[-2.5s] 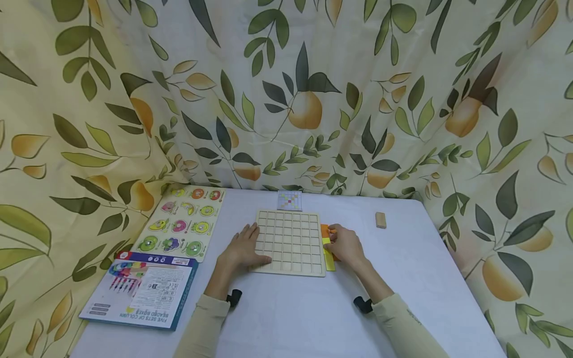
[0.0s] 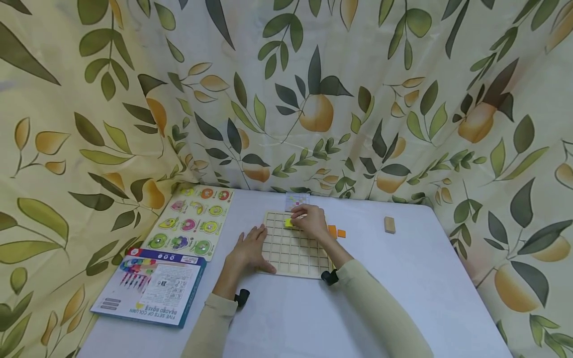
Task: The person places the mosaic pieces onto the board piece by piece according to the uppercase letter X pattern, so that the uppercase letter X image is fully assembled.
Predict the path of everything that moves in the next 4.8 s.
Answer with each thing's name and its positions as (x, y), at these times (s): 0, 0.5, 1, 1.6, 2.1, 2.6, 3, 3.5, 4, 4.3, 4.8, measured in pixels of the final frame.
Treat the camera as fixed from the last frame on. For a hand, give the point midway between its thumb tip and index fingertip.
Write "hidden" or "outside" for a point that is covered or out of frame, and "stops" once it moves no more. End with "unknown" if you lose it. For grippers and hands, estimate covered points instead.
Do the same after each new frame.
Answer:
yellow square tile: (335, 254) (335, 254) (335, 254) (335, 254) (335, 254) (335, 254) (335, 254) (335, 255) (336, 255) (334, 253) (320, 238)
right hand: (301, 216) (294, 215) (290, 217) (294, 219) (309, 221) (331, 232) (345, 247) (348, 253) (347, 253) (345, 248) (334, 233)

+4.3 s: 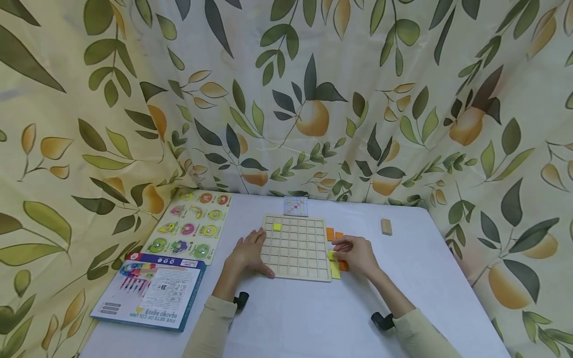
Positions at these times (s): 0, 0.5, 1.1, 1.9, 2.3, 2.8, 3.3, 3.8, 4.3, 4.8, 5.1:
yellow square tile: (332, 255) (318, 240) (298, 234) (286, 234) stops
right hand: (343, 249) (331, 234) (312, 227) (298, 228) (297, 230) (300, 230) (317, 233) (338, 244) (352, 256) (352, 253) (351, 250)

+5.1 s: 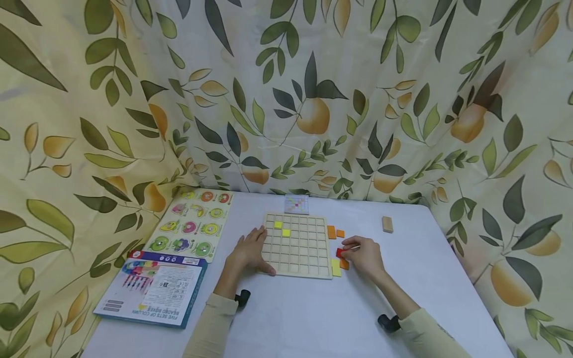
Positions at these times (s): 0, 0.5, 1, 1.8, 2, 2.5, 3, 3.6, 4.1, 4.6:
red square tile: (340, 253) (334, 245) (315, 240) (297, 241) stops
right hand: (352, 248) (346, 239) (327, 235) (309, 234) (307, 235) (306, 237) (319, 236) (337, 247) (344, 262) (346, 260)

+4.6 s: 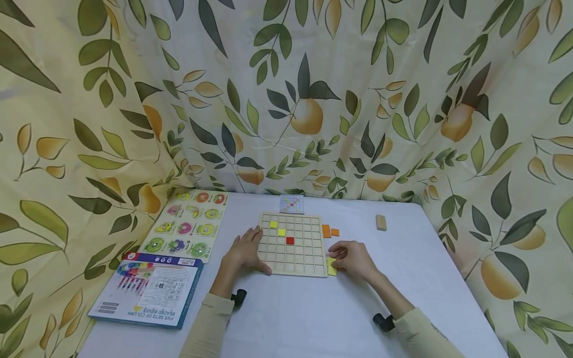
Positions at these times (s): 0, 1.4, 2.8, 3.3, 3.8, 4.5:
yellow square tile: (331, 262) (304, 249) (299, 250) stops
right hand: (341, 258) (315, 241) (321, 248) (335, 263) (339, 268) (337, 258)

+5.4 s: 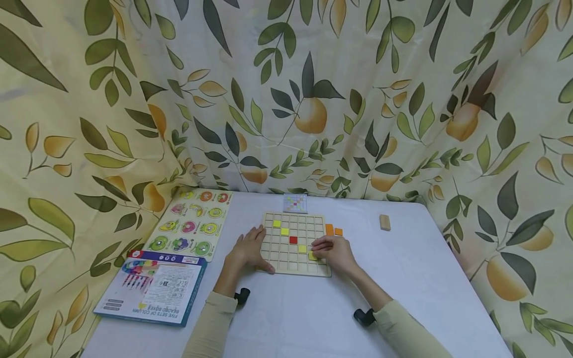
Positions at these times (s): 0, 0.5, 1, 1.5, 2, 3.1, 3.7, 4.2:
orange square tile: (338, 232) (338, 232) (339, 231) (339, 231) (338, 232) (318, 227) (310, 227) (309, 227)
right hand: (323, 249) (320, 254) (331, 241) (345, 231) (348, 231) (328, 220) (322, 220) (319, 223)

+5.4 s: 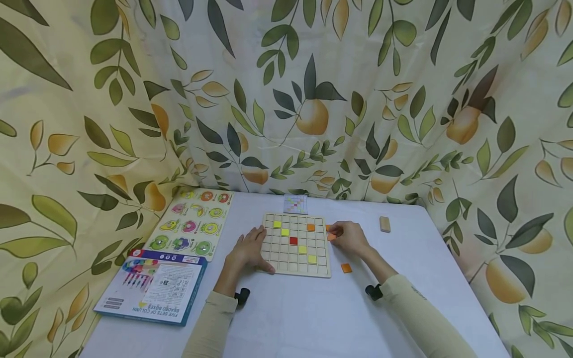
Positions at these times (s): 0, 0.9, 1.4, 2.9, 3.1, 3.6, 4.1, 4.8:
orange square tile: (331, 236) (321, 235) (307, 234) (302, 234) stops
right hand: (340, 236) (333, 228) (320, 227) (318, 230) (324, 232) (341, 244) (350, 263) (352, 257)

